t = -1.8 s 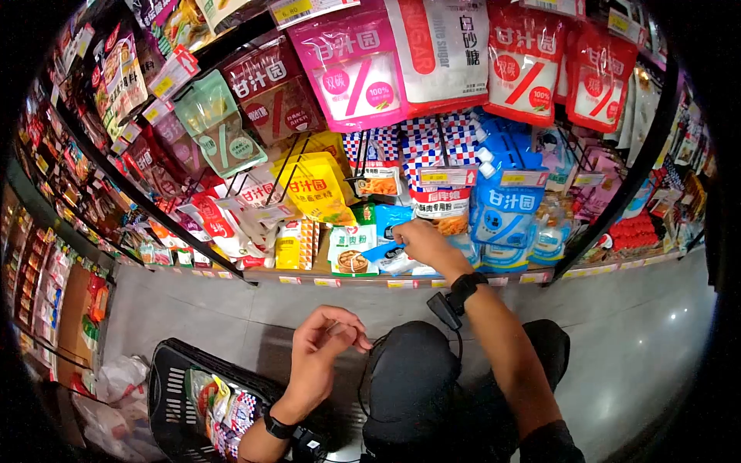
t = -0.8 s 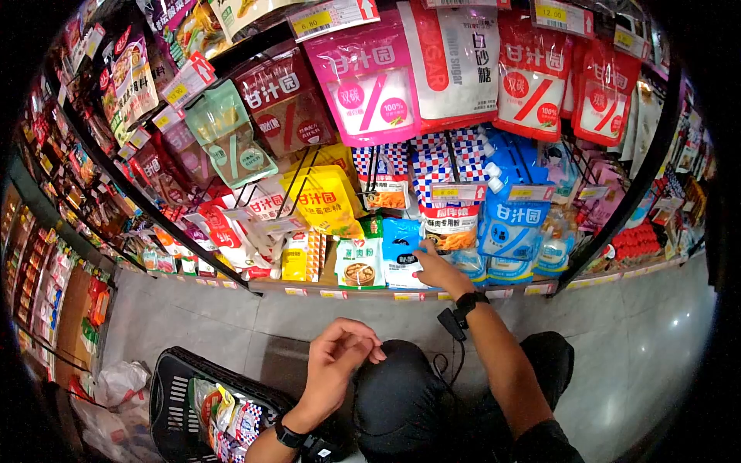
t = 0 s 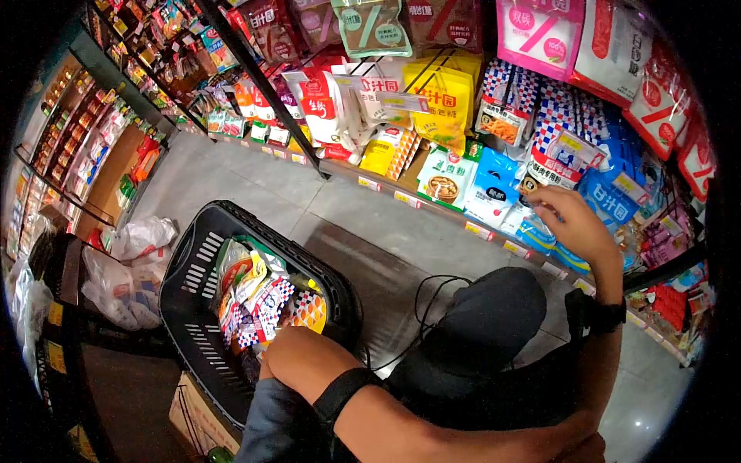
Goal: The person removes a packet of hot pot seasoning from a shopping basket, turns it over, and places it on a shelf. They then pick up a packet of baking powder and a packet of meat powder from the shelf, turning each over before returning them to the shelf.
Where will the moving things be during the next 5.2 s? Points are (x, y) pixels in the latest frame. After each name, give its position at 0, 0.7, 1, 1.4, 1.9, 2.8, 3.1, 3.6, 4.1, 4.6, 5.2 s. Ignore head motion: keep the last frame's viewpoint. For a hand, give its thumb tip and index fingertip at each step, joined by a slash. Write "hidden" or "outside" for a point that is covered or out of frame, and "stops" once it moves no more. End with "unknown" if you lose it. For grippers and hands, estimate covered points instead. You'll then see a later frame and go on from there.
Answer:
yellow and white spouted pouch of meat powder: (306, 313) (306, 313) (306, 313) hidden hidden (297, 336) (296, 331) (251, 325) (527, 233) (549, 238) (578, 154)

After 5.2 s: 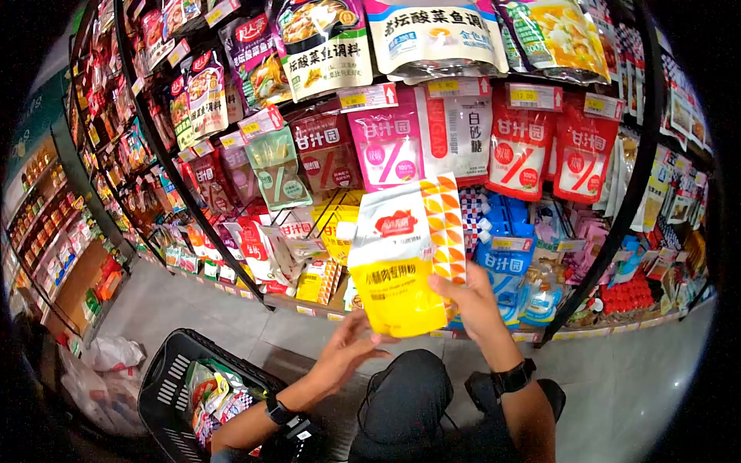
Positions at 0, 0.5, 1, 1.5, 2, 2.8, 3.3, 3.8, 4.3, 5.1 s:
yellow and white spouted pouch of meat powder: (408, 255) (380, 304) (383, 305) (383, 305) (382, 311) (397, 316) (409, 321) (396, 319) (385, 309) (375, 306)
left hand: (378, 335)/(373, 309) (377, 350)/(380, 330) (381, 354)/(381, 327) (373, 348)/(377, 329) (351, 337)/(373, 324) (360, 341)/(388, 333) (367, 348)/(392, 341) (361, 345)/(383, 332) (365, 338)/(383, 330) (363, 332)/(384, 327)
right hand: (431, 277)/(428, 260) (404, 291)/(399, 285) (415, 278)/(416, 273) (420, 274)/(424, 263) (416, 282)/(429, 295) (384, 417)/(352, 397) outside outside (409, 441)/(371, 412) (414, 325)/(406, 303)

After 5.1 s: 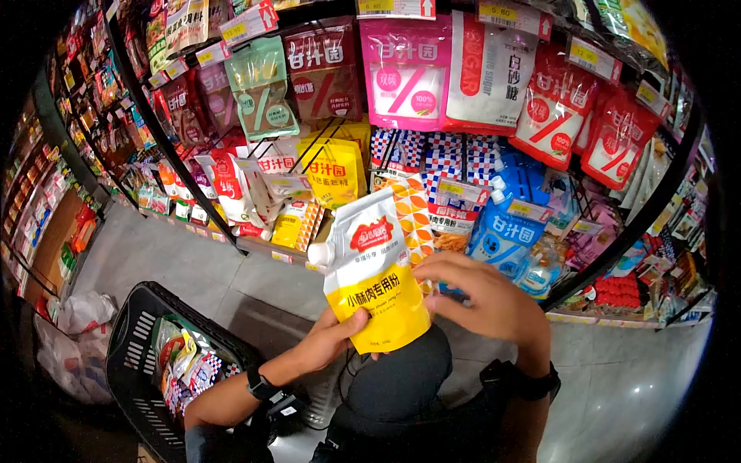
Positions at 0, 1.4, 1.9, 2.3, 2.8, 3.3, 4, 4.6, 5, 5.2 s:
yellow and white spouted pouch of meat powder: (379, 270) (413, 271) (432, 273) (435, 273) (436, 277) (432, 268) (417, 299) (427, 308) (422, 318) (423, 307)
left hand: (361, 304)/(384, 295) (378, 321)/(387, 314) (377, 318)/(392, 313) (381, 326)/(392, 316) (369, 320)/(377, 316) (367, 320)/(371, 320) (347, 315)/(364, 311) (351, 307)/(377, 312) (360, 324)/(377, 320) (349, 319)/(371, 311)
right hand: (433, 302)/(423, 271) (478, 245)/(457, 238) (500, 239)/(491, 219) (498, 247)/(494, 227) (497, 253)/(496, 241) (506, 252)/(506, 232) (488, 286)/(485, 259) (474, 291)/(487, 277) (477, 291)/(483, 283) (499, 288)/(503, 282)

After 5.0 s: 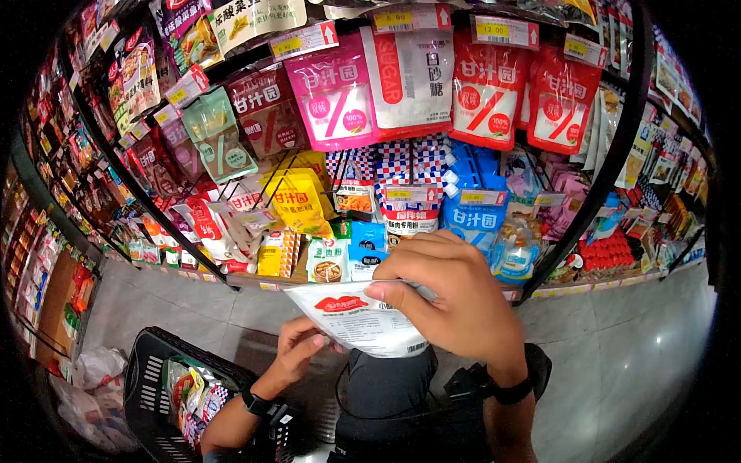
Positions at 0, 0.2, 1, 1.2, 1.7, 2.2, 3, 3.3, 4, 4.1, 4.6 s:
yellow and white spouted pouch of meat powder: (361, 317) (356, 307) (349, 323) (355, 311) (366, 340) (370, 336) (360, 330) (361, 325) (356, 323) (358, 320) (370, 334)
left hand: (319, 331)/(338, 326) (308, 328)/(331, 319) (305, 331)/(329, 314) (301, 330)/(334, 318) (336, 353)/(340, 330) (338, 352)/(340, 331) (340, 344)/(338, 336) (334, 343)/(335, 324) (340, 347)/(336, 336) (338, 347)/(337, 329) (351, 353)/(352, 339)
right hand: (381, 286)/(390, 278) (385, 281)/(395, 274) (371, 300)/(386, 293) (383, 292)/(396, 285) (383, 331)/(391, 312) (393, 320)/(411, 306) (393, 318)/(407, 303) (392, 310)/(403, 297) (402, 303)/(417, 297) (398, 302)/(415, 293) (402, 311)/(405, 297)

